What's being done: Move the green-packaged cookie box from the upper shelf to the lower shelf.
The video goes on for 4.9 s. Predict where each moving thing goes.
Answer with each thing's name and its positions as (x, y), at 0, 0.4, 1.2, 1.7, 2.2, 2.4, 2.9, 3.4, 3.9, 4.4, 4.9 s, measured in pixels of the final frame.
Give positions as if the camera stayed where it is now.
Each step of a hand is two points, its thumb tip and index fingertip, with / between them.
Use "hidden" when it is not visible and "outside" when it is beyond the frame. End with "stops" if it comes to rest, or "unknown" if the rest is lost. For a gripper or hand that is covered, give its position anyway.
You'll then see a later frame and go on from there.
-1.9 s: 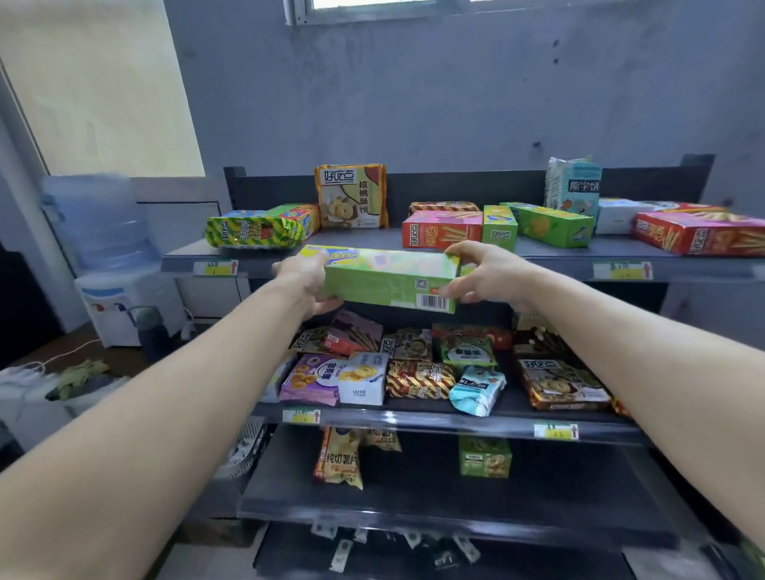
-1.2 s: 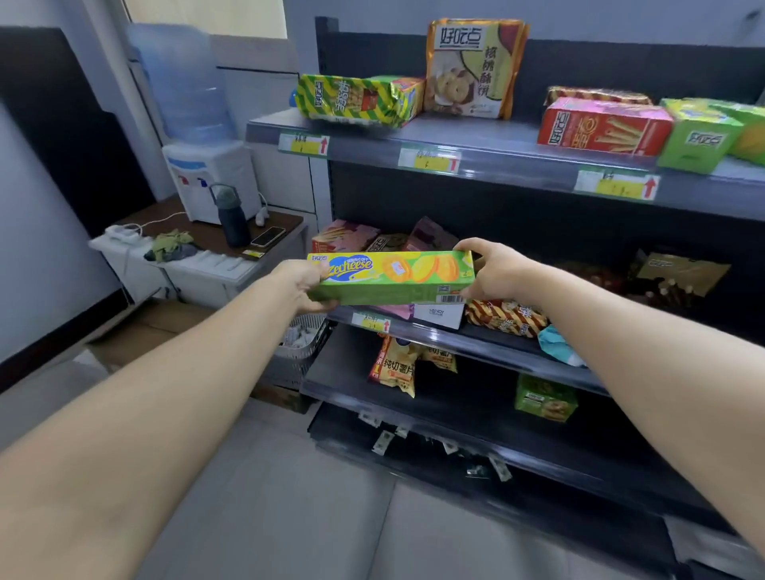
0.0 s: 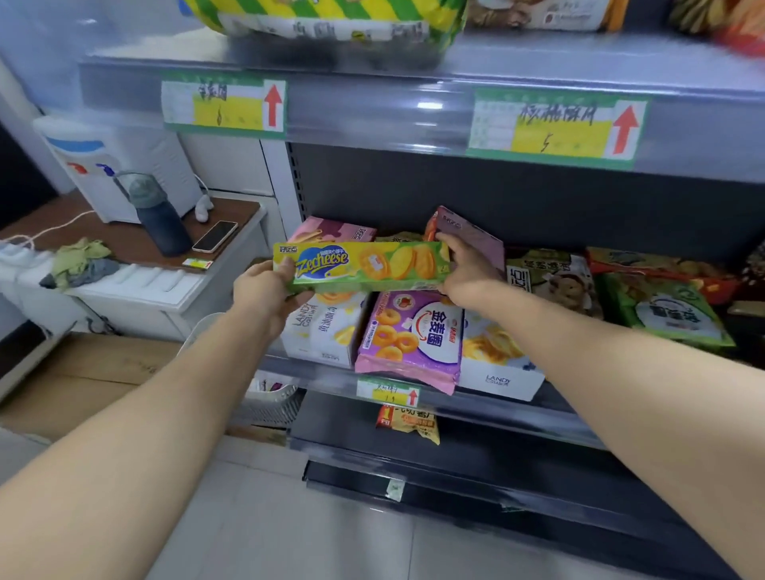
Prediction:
green and yellow Zecheese cookie box: (361, 265) (321, 257) (331, 249) (339, 248) (356, 237) (390, 229) (417, 235) (403, 241) (419, 241) (422, 253) (419, 259)
pink egg roll box: (331, 232) (331, 232) (331, 232) (331, 232) (331, 232) (298, 242) (317, 241) stops
second pink egg roll box: (469, 238) (466, 250) (507, 261) stops
gold walnut cookie pack: (400, 237) (400, 237) (410, 262) (417, 262) (439, 250) (498, 248) (577, 269) stops
left hand: (290, 260)/(288, 265) (256, 258)/(245, 257) (275, 251)/(266, 251) (285, 251)/(276, 250) (299, 245)/(290, 246) (336, 237)/(329, 236) (364, 232)/(356, 231) (349, 229)/(347, 227) (364, 240)/(366, 229) (361, 252)/(353, 248) (361, 249)/(362, 245)
right hand: (443, 278)/(435, 228) (419, 284)/(414, 257) (425, 286)/(427, 271) (430, 272)/(436, 274) (477, 238)/(490, 242) (556, 250)/(567, 251) (480, 240)/(485, 237) (460, 254)/(468, 254) (476, 256)/(487, 252) (482, 256)/(491, 258) (474, 265)/(477, 271)

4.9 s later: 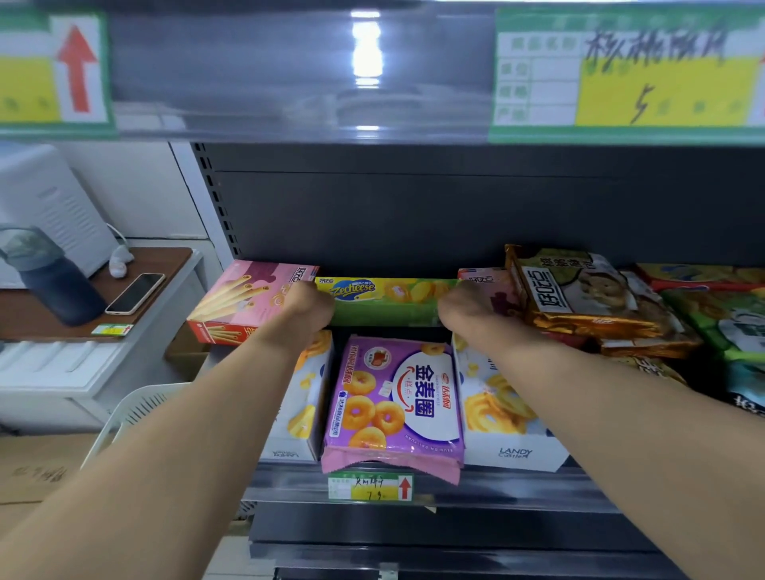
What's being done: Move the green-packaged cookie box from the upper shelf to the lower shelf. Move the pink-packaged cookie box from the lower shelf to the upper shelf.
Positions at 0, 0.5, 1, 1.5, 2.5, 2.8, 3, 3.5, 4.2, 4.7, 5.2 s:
green and yellow Zecheese cookie box: (386, 300) (361, 296) stops
pink egg roll box: (251, 300) (248, 292) (219, 302) (196, 304) (218, 412) (449, 564) outside outside outside outside outside
left hand: (312, 296)/(314, 289) (236, 312)/(247, 286) unknown
right hand: (452, 298)/(455, 304) (379, 300)/(376, 312) (286, 316)/(286, 324) (265, 304)/(270, 310) (294, 354)/(315, 338) (483, 440)/(465, 390) (650, 455)/(619, 403) outside outside outside outside

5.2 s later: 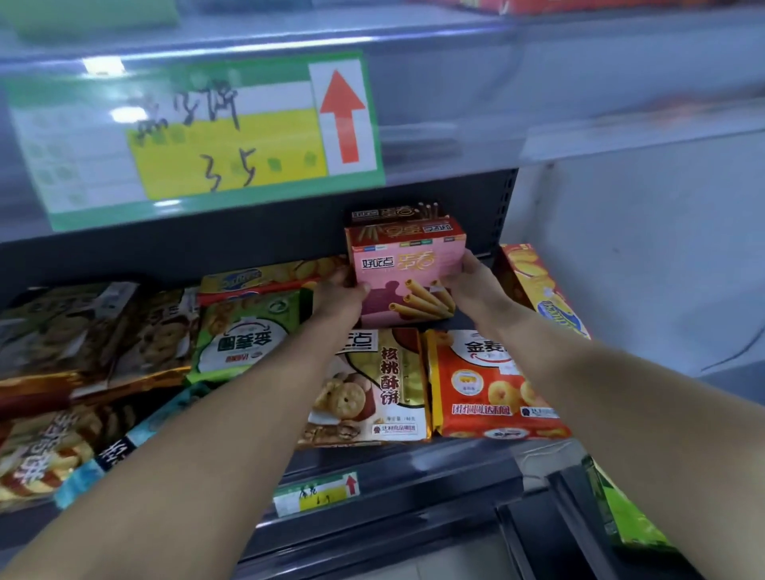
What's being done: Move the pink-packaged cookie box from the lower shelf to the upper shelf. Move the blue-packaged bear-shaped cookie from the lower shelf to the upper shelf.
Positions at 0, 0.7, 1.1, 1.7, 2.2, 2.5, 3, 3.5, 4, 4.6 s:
teal bear cookie bag: (126, 447) (126, 447) (126, 447) (126, 447) (137, 471) (139, 470) outside hidden hidden hidden
left hand: (368, 284)/(361, 270) (295, 308)/(299, 297) outside/(24, 405) outside (110, 492)/(114, 506) (99, 513)/(106, 498) outside unknown
right hand: (440, 271)/(436, 257) (404, 295)/(402, 283) (126, 390)/(164, 368) (50, 499)/(97, 476) (167, 425)/(213, 412) (184, 427)/(210, 428) (29, 538)/(47, 497) unknown

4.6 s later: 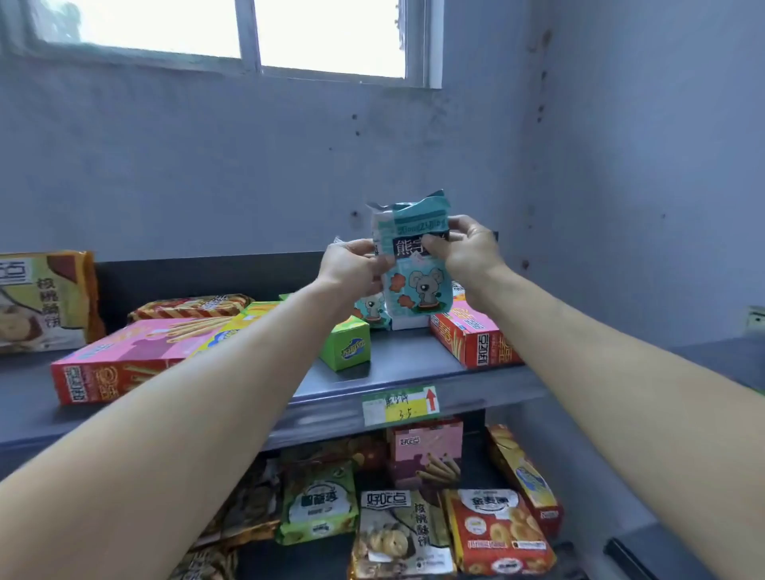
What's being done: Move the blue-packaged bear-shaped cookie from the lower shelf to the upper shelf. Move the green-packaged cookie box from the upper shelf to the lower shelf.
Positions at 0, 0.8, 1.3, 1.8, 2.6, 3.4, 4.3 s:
teal bear cookie bag: (414, 255) (371, 291) (368, 293) (361, 286) stops
second green and yellow Zecheese cookie box: (343, 340) (343, 340) (343, 340) (343, 340) (312, 331) (232, 279) outside
left hand: (394, 261)/(396, 251) (352, 288)/(358, 282) (344, 296)/(357, 278) (333, 286)/(328, 268) (226, 325)/(235, 312) (187, 261)/(187, 278) outside
right hand: (420, 238)/(428, 228) (389, 279)/(380, 276) (391, 291)/(375, 283) (400, 271)/(395, 261) (295, 338)/(340, 327) (266, 316)/(288, 268) outside

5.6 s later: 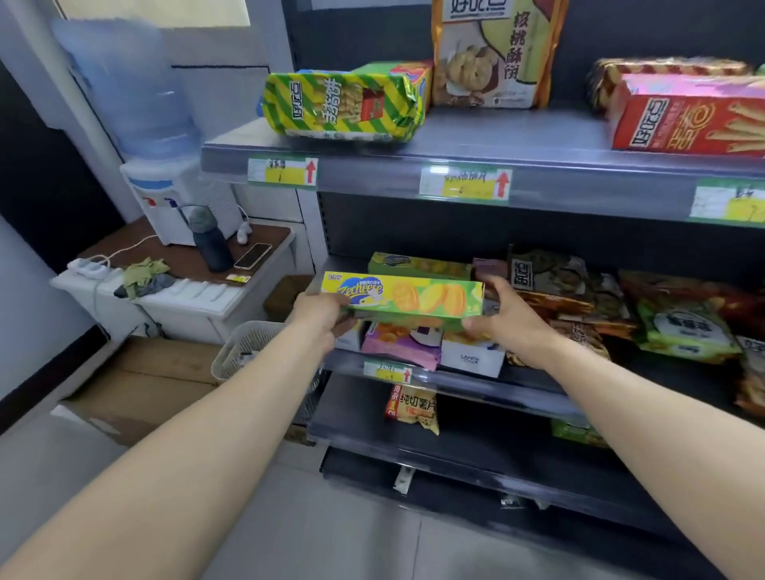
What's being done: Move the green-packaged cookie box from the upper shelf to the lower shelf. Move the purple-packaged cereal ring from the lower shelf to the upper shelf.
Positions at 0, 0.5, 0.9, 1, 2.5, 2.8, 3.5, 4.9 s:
second green and yellow Zecheese cookie box: (403, 300) (421, 271) (412, 264) (411, 268) (413, 282) stops
purple cereal ring pack: (404, 342) (404, 342) (404, 342) (404, 342) (404, 342) (404, 342) (403, 324) (415, 315)
left hand: (349, 302)/(343, 296) (372, 277)/(362, 265) (369, 267)/(372, 253) (369, 269)/(370, 257) unknown
right hand: (460, 322)/(474, 275) (470, 280)/(485, 256) (454, 270)/(472, 252) (453, 274)/(468, 257) (453, 283)/(457, 274) (438, 286)/(439, 291) (414, 311)/(422, 322) (403, 334)/(404, 326)

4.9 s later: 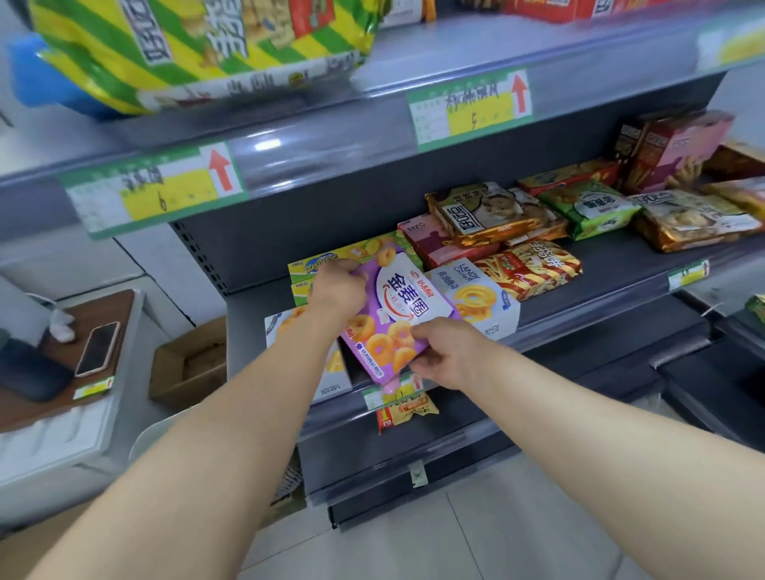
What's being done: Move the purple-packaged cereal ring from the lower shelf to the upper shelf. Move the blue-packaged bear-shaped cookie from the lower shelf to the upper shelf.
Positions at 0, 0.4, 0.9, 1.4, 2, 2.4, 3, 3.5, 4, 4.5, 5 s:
purple cereal ring pack: (394, 312) (431, 329) (620, 269) hidden outside outside outside outside outside outside outside
blue bear cookie bag: (48, 74) (48, 74) (48, 74) (48, 74) (48, 74) (48, 74) (48, 74) (48, 74) (48, 74) (80, 30) (27, 6)
left hand: (358, 277)/(369, 284) (369, 316)/(373, 323) (474, 250)/(441, 303) unknown
right hand: (407, 340)/(406, 332) (461, 320)/(461, 320) (724, 137)/(629, 177) unknown

